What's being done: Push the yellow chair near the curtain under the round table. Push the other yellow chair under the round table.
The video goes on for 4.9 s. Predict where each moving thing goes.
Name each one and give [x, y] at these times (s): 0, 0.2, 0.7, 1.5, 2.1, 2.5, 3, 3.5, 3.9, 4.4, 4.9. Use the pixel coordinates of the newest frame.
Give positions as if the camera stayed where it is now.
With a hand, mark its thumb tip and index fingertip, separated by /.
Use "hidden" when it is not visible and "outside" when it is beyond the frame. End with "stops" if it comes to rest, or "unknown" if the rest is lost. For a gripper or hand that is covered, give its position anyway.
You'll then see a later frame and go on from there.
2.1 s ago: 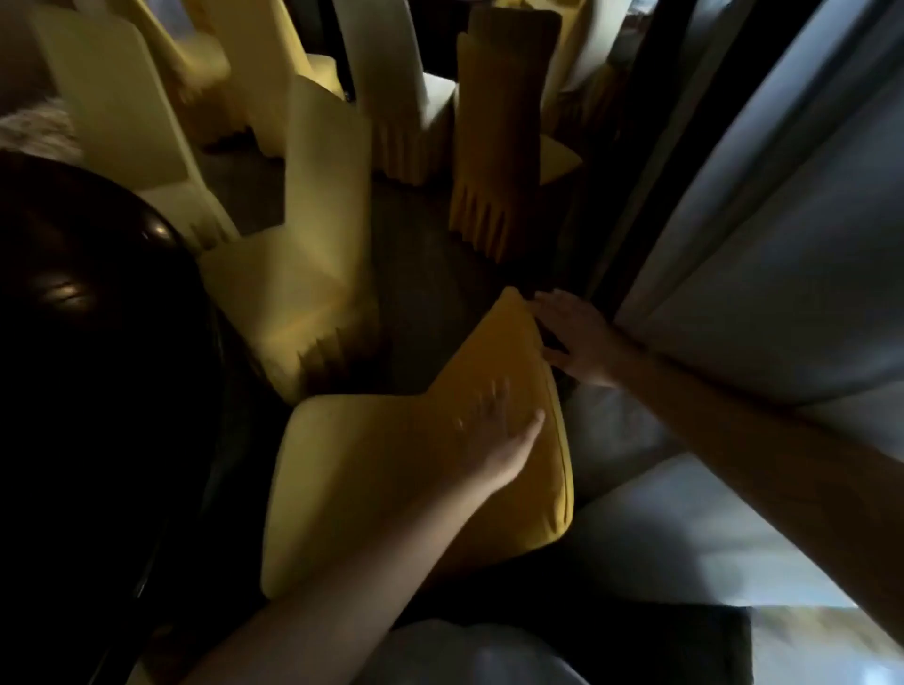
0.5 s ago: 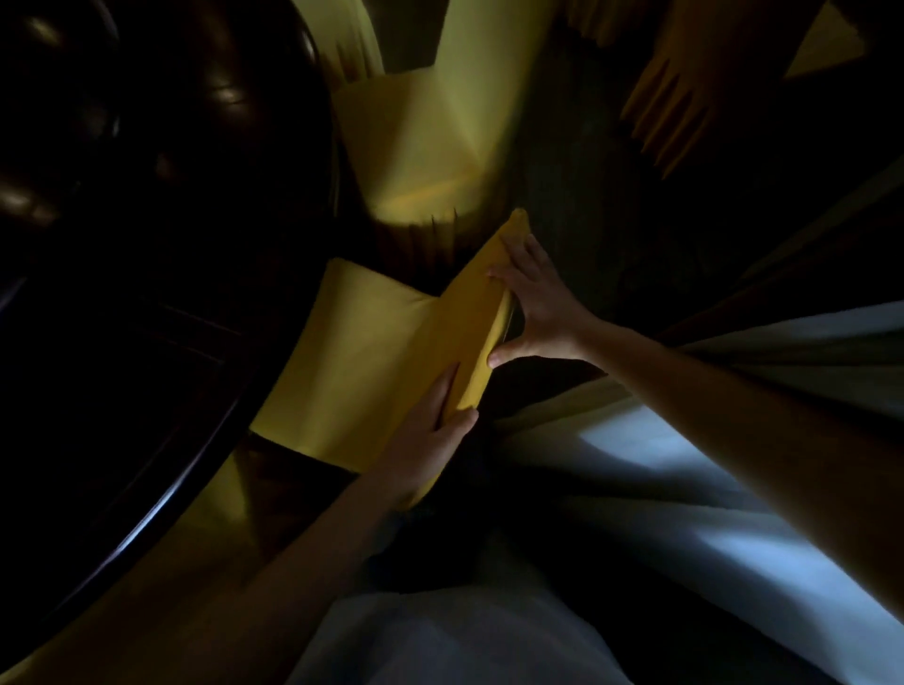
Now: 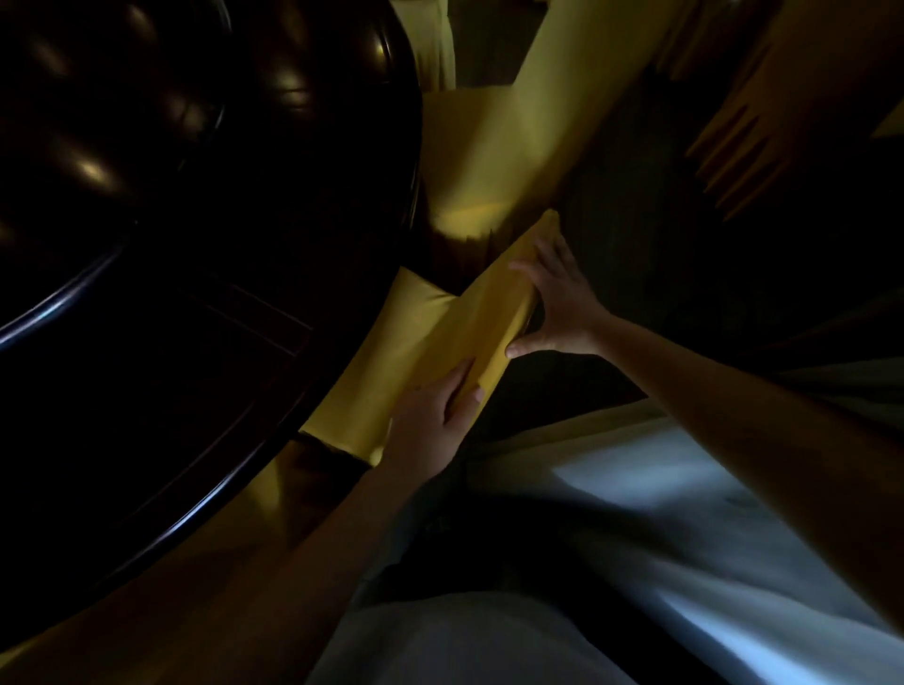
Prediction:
yellow covered chair: [431, 353] [432, 350] [430, 357] [444, 285] stops
yellow covered chair: [508, 141] [508, 141] [508, 141] [508, 141] [508, 141] [508, 141] [508, 141] [508, 141] [515, 133] [520, 113] [487, 108]
left hand: [482, 387]/[471, 354] [483, 390]/[476, 354] [519, 347]/[502, 301] [767, 187]/[778, 116] [807, 89]/[823, 21] outside outside outside outside outside outside
right hand: [504, 352]/[508, 263] [504, 352]/[515, 259] [590, 314]/[636, 271] [813, 209]/[870, 163] [837, 107]/[891, 61] outside outside outside outside outside outside

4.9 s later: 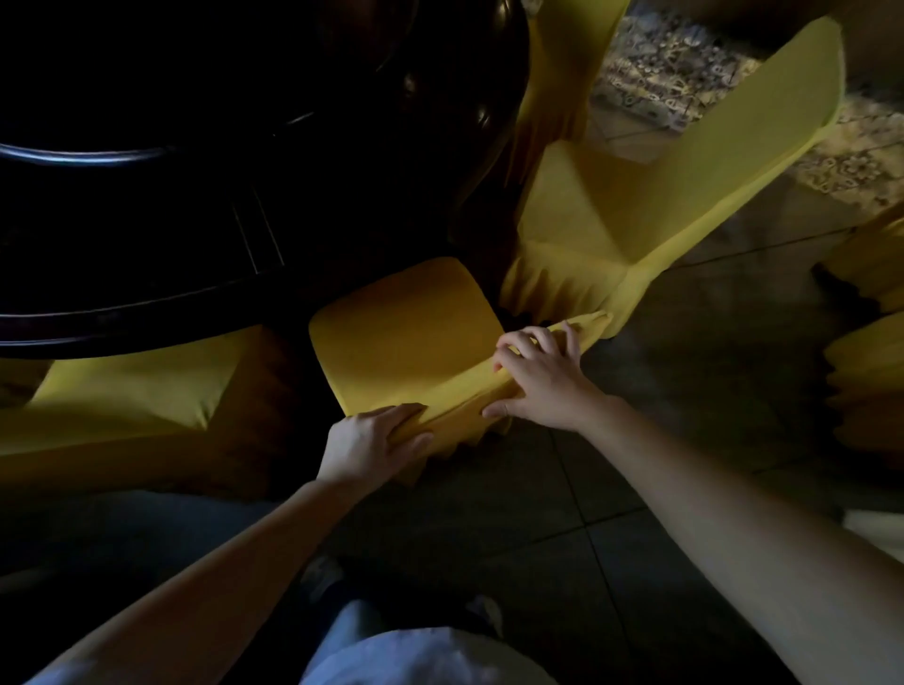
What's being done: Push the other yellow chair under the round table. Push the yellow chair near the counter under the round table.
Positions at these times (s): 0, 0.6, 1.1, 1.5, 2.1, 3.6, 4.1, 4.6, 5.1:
yellow covered chair: [431, 374] [422, 345] [421, 319] [428, 314] [424, 323] [454, 293] stops
left hand: [430, 431]/[418, 400] [409, 366]/[398, 345] [399, 287]/[382, 281] [400, 286]/[387, 275] [398, 316]/[384, 311] [860, 174]/[838, 132] [888, 106]/[890, 63] [863, 43]/[854, 3] [856, 44]/[828, 12]
right hand: [480, 407]/[494, 364] [458, 345]/[471, 310] [441, 278]/[453, 251] [440, 271]/[453, 245] [457, 290]/[445, 274] [838, 190]/[869, 147] [880, 130]/outside [854, 55]/[866, 27] [848, 54]/[818, 32]

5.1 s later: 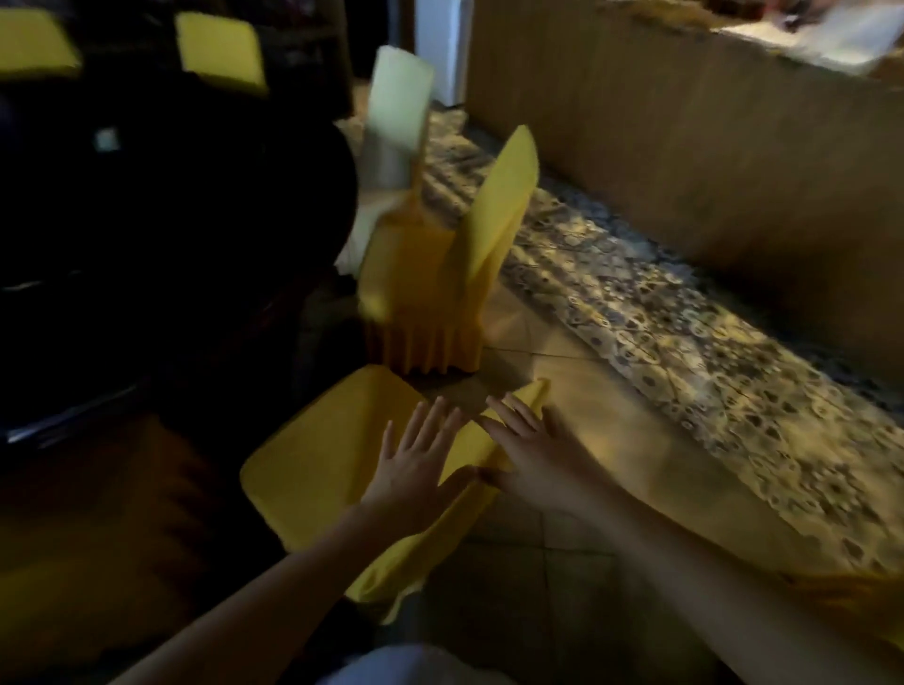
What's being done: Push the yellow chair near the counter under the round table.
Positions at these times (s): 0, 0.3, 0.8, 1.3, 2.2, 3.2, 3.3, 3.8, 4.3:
yellow covered chair: [381, 480] [392, 474] [391, 466] [349, 440] [337, 406] [334, 407] [333, 406] [349, 378] [349, 378]
left hand: [473, 465]/[456, 403] [442, 542]/[422, 506] [435, 523]/[413, 494] [349, 450]/[337, 423] [342, 379]/[333, 362] [347, 356]/[352, 369] [370, 341]/[371, 345] [533, 259]/[520, 234] [592, 222]/[582, 195]
right hand: [472, 470]/[475, 413] [483, 493]/[468, 453] [467, 479]/[457, 447] [388, 424]/[388, 399] [373, 355]/[380, 337] [382, 346]/[387, 316] [401, 337]/[407, 304] [544, 260]/[552, 231] [608, 228]/[615, 202]

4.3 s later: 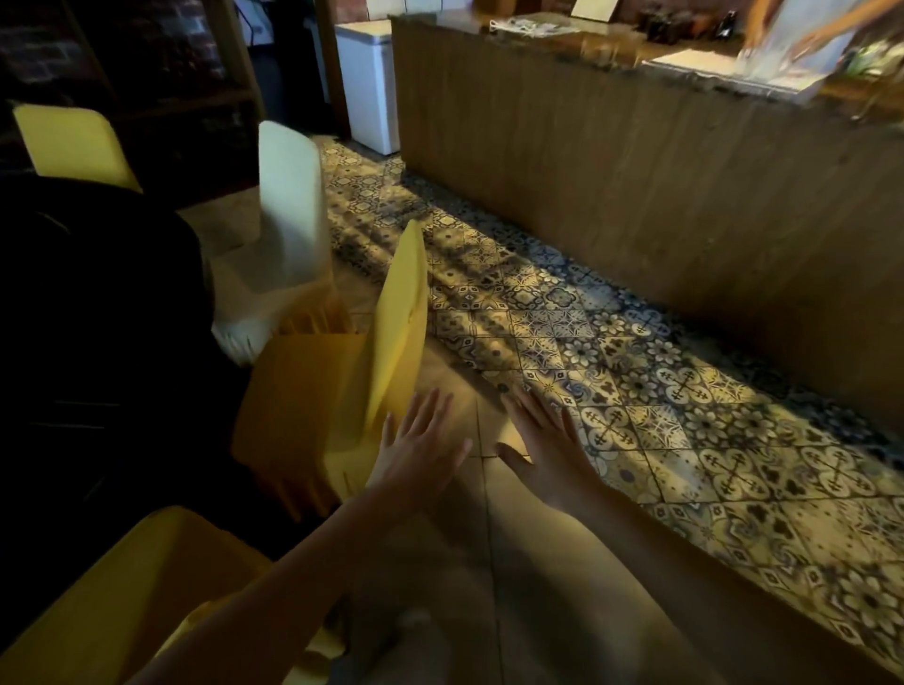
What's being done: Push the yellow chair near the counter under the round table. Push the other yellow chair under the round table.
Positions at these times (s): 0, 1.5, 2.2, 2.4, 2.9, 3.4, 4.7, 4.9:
yellow covered chair: [339, 395] [339, 395] [348, 381] [348, 376] [341, 368] [308, 370] [268, 358] [263, 352]
left hand: [467, 438]/[450, 386] [407, 258]/[375, 250] [428, 273]/[401, 289] [425, 269]/[400, 289] [403, 261]/[382, 284] [358, 268]/[334, 295] [279, 255]/[273, 285] [297, 222]/[275, 229]
right hand: [496, 441]/[504, 388] [416, 250]/[396, 235] [421, 254]/[403, 252] [421, 256]/[403, 256] [399, 251]/[382, 251] [359, 253]/[343, 254] [289, 256]/[275, 255] [290, 245]/[270, 240]

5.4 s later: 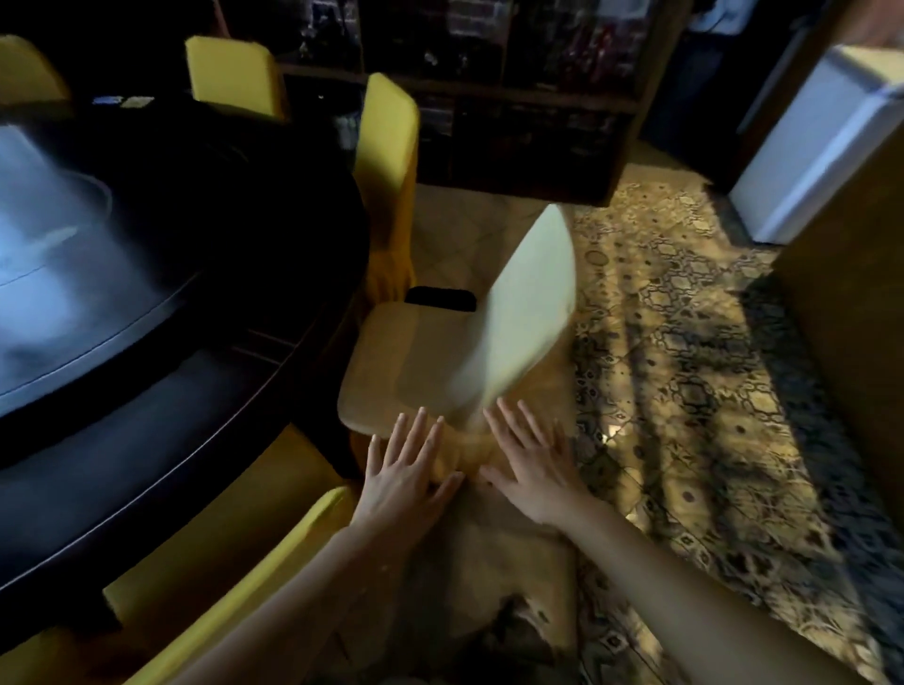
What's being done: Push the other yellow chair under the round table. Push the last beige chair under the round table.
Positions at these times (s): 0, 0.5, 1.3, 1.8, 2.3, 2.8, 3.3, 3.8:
beige covered chair: [459, 360] [459, 360] [459, 360] [459, 360] [459, 357] [445, 354] [398, 347] [399, 347]
left hand: [461, 472]/[441, 413] [604, 367]/[584, 315] [596, 252]/[562, 228] [568, 243]/[527, 237] [576, 272]/[546, 279] [545, 273]/[524, 284] [464, 269]/[445, 281] [457, 241]/[440, 277]
right hand: [480, 462]/[488, 403] [646, 379]/[654, 336] [608, 245]/[602, 217] [561, 228]/[533, 210] [566, 242]/[546, 236] [535, 238]/[519, 230] [469, 234]/[457, 224] [460, 217]/[448, 230]

